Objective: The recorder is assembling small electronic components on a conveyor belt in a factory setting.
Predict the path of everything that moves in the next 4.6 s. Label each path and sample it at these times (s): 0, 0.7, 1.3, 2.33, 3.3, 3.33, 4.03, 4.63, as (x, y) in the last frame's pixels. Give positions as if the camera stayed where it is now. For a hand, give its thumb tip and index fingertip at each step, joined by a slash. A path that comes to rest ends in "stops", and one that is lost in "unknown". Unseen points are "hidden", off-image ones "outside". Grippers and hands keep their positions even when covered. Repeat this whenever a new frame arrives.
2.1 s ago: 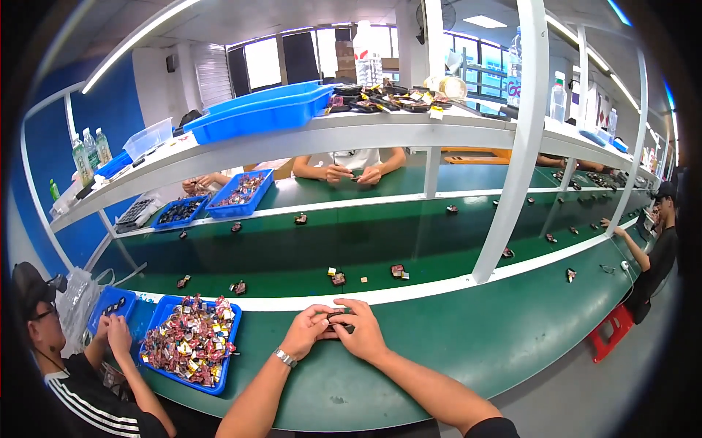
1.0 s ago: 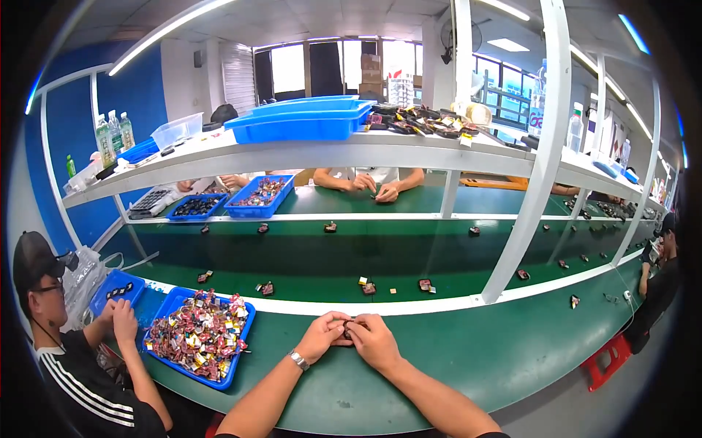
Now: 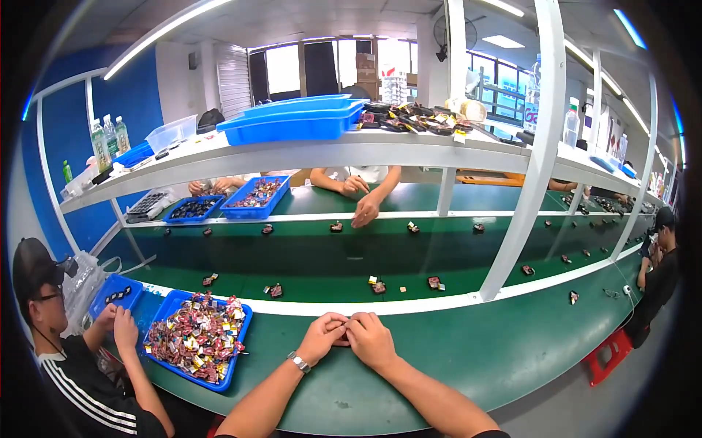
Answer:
black module with red circuit board and battery: (347, 331) (349, 318) (379, 289) stops
black module with red circuit board and battery: (377, 287) (377, 287) (376, 286) (342, 340) (338, 333) (337, 333) (345, 339) (347, 337)
right hand: (350, 329)/(351, 326) (364, 313)/(364, 310) (400, 290)/(412, 280) (359, 343)/(359, 327) (363, 339)/(361, 332) (363, 338)/(361, 333) (359, 340)/(358, 333) (356, 341)/(355, 336)

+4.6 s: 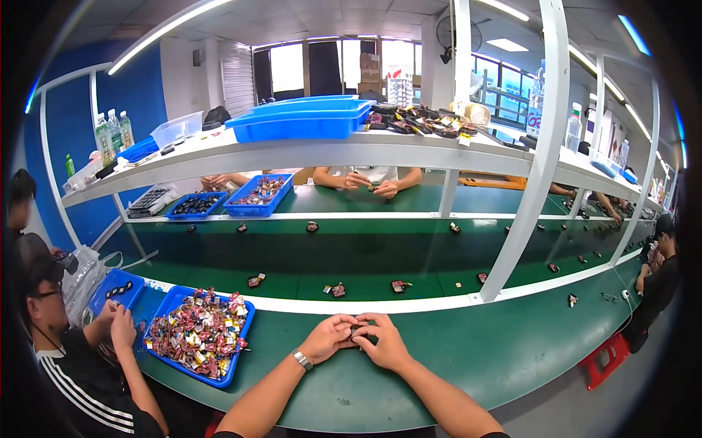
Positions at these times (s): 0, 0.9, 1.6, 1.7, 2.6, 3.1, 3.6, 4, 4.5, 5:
black module with red circuit board and battery: (355, 332) (357, 330) (356, 329) (357, 330) (353, 328) (355, 329) (358, 330) (385, 304) (409, 276) (409, 276)
black module with red circuit board and battery: (338, 290) (338, 290) (338, 290) (338, 290) (338, 290) (338, 290) (338, 290) (338, 290) (338, 290) (387, 302)
right hand: (358, 339)/(357, 334) (357, 338)/(355, 330) (356, 338)/(354, 329) (356, 338)/(353, 329) (358, 332)/(359, 326) (359, 331)/(361, 326) (361, 332)/(363, 324) (393, 300)/(393, 294) (415, 271)/(421, 268) (398, 295)/(413, 283)

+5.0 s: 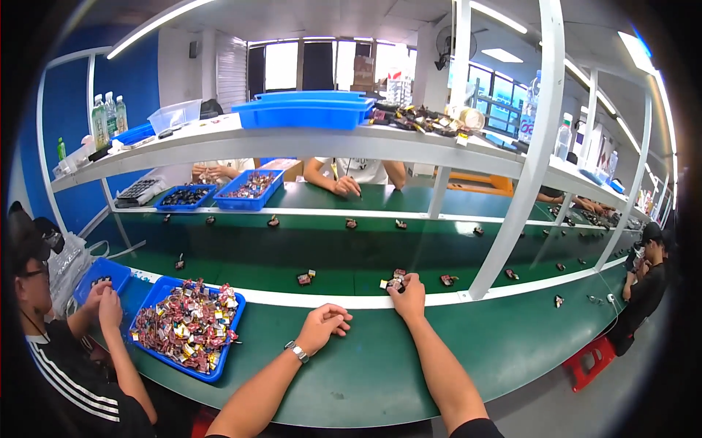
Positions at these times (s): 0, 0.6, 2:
black module with red circuit board and battery: (395, 285) (340, 326) (349, 323)
right hand: (388, 291)/(404, 280) (350, 331)/(343, 310) (344, 331)/(344, 326)

